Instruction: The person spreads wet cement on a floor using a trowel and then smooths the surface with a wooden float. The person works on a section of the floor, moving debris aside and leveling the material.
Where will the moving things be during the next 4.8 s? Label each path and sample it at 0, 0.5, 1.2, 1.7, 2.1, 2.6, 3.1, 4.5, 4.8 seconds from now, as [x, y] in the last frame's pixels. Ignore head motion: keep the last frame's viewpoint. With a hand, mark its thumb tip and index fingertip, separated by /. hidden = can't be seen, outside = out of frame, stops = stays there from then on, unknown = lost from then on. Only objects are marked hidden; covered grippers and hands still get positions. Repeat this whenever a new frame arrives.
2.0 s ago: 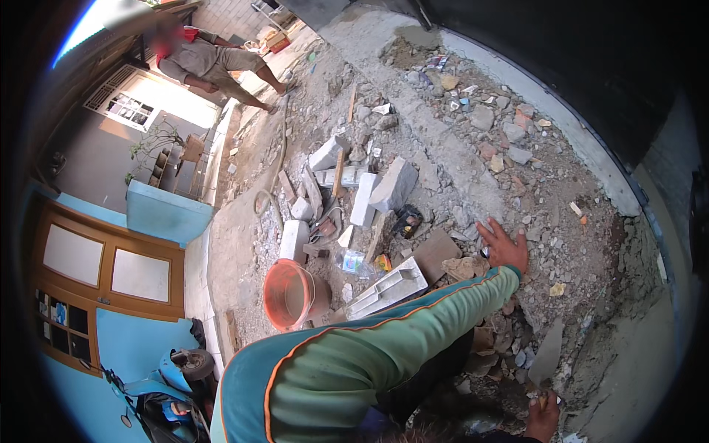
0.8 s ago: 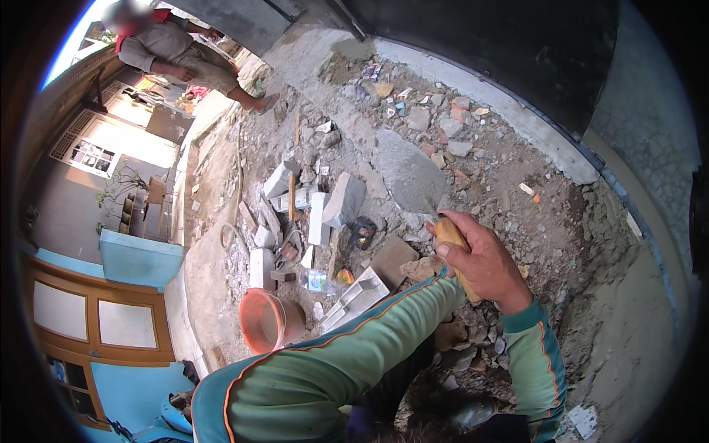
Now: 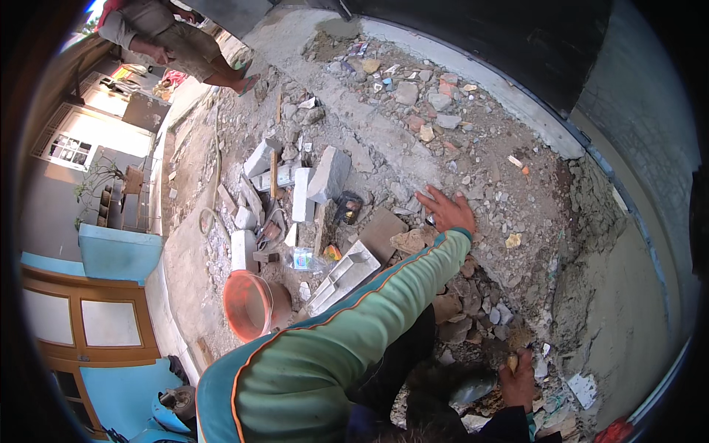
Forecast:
pointed metal trowel with wooden handle: [516, 347] [507, 346] [484, 358] [484, 358] [484, 358] [484, 358] [473, 343] [568, 416] [590, 410]
left hand: [456, 194]/[426, 186] [450, 197]/[420, 189] [445, 179]/[415, 177] [444, 174]/[415, 177] [445, 177]/[415, 177] [444, 175]/[413, 177] [442, 172]/[413, 174] [438, 167]/[409, 171] [441, 175]/[412, 177]
right hand: [504, 369]/[518, 352] [496, 379]/[509, 365] [526, 404]/[537, 399] [508, 389]/[515, 384] [551, 400]/[581, 397] [555, 400]/[581, 398] [461, 369]/[473, 364] [561, 418]/[555, 414] [589, 411]/[580, 408]

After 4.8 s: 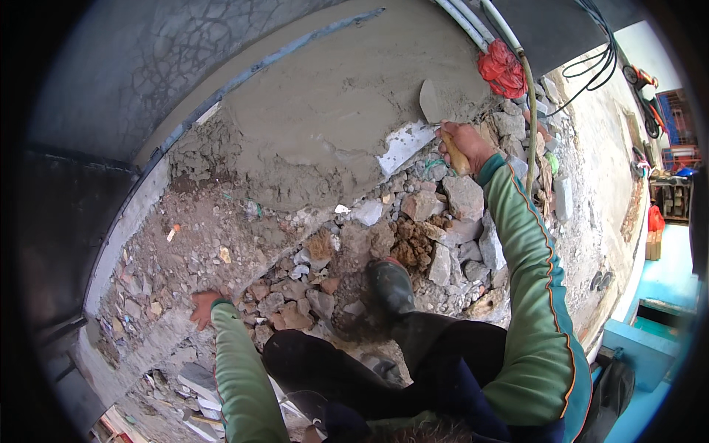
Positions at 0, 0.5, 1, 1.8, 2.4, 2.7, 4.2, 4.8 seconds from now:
pointed metal trowel with wooden handle: [439, 123] [398, 145] [453, 101] [451, 105] [352, 147] [368, 156] [456, 163] [454, 124]
right hand: [443, 121]/[437, 136] [398, 173]/[397, 159] [459, 107]/[463, 111] [458, 117]/[464, 113] [372, 145]/[376, 144] [385, 166]/[377, 161] [476, 168]/[479, 162] [444, 132]/[447, 134]

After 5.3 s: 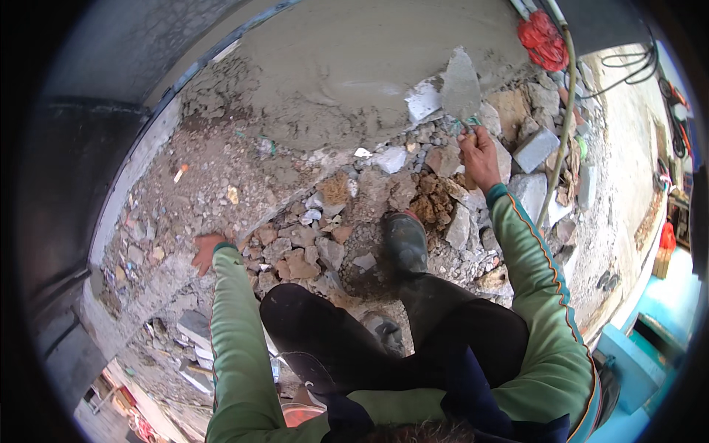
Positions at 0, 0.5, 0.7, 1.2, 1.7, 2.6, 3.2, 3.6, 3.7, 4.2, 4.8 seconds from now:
pointed metal trowel with wooden handle: [463, 111] [380, 96] [371, 69] [478, 34] [365, 21] [496, 32] [509, 41] [500, 21] [509, 14] [519, 34] [476, 12]
right hand: [460, 137]/[461, 134] [395, 112]/[406, 107] [379, 77]/[392, 70] [471, 32]/[474, 44] [370, 21]/[374, 32] [505, 44]/[500, 38] [508, 54]/[509, 55] [509, 43]/[507, 40] [518, 36]/[517, 32] [524, 48]/[524, 49] [483, 16]/[484, 26]

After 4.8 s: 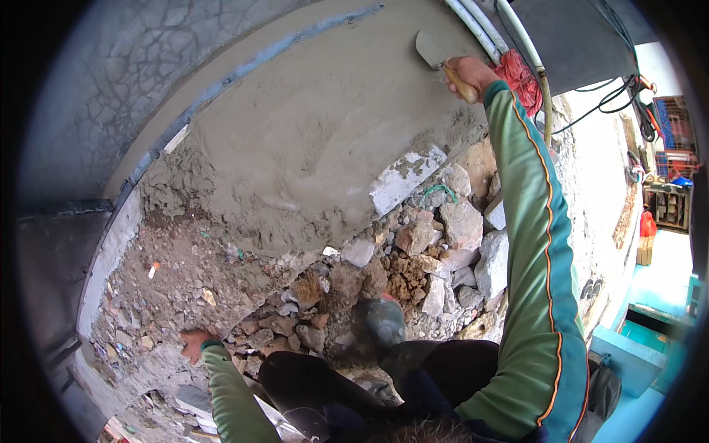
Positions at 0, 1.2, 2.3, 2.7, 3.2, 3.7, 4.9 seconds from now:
pointed metal trowel with wooden handle: [442, 64] [491, 110] [499, 141] [500, 116] [518, 136] [491, 155] [405, 222]
right hand: [450, 68]/[450, 81] [502, 116]/[499, 125] [507, 152]/[502, 154] [508, 123]/[510, 133] [526, 146]/[522, 155] [499, 154]/[489, 157] [419, 233]/[423, 233]

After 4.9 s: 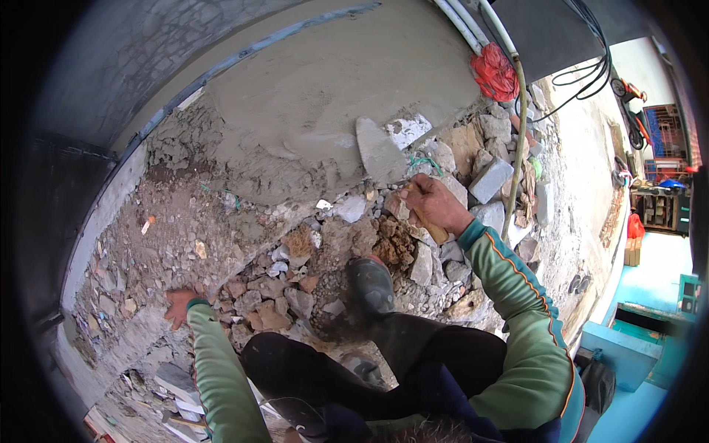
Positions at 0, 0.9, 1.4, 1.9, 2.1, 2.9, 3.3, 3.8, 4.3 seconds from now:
pointed metal trowel with wooden handle: [397, 175] [428, 150] [310, 188] [340, 157] [310, 206] [279, 269] [284, 296] [275, 294] [275, 294]
left hand: [162, 292]/[169, 316] [165, 291]/[169, 317] [165, 292]/[168, 318] [168, 287]/[169, 314] [182, 292]/[172, 310] [320, 442]/[311, 439] [303, 435]/[305, 435] outside [323, 405]/[310, 411]
right hand: [410, 186]/[413, 190] [424, 175]/[427, 177] [316, 187]/[325, 187] [336, 174]/[341, 181] [309, 240]/[312, 232] [262, 309]/[251, 308] [267, 353]/[260, 355] [251, 362]/[245, 365] [259, 378]/[248, 382]

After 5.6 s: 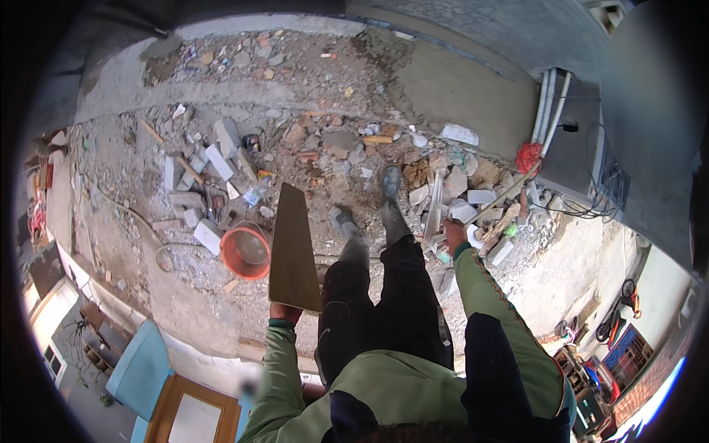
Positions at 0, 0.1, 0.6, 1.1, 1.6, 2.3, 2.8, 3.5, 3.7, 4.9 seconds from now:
long wooden float: [294, 250] [286, 260] [276, 287] [308, 368] [341, 402] [339, 391] [366, 350] [442, 295] [441, 313] [240, 375]
white ribbed plastic float: [434, 206] [437, 211] [451, 214] [424, 181] stops
left hand: [288, 287]/[295, 275] [279, 284]/[289, 275] [263, 315]/[271, 303] [296, 387]/[300, 378] [333, 416]/[335, 408] [341, 398]/[328, 389] [383, 376]/[376, 368] [342, 428]/[341, 429] [367, 407]/[358, 404] [250, 392]/[245, 387]
right hand: [444, 217]/[444, 220] [450, 226]/[452, 228] [466, 238]/[477, 227] [458, 249]/[464, 237] [502, 245]/[505, 235] [397, 349]/[395, 337] [371, 333]/[369, 334] [441, 303]/[447, 291] [444, 316]/[446, 310] [248, 361]/[251, 361]

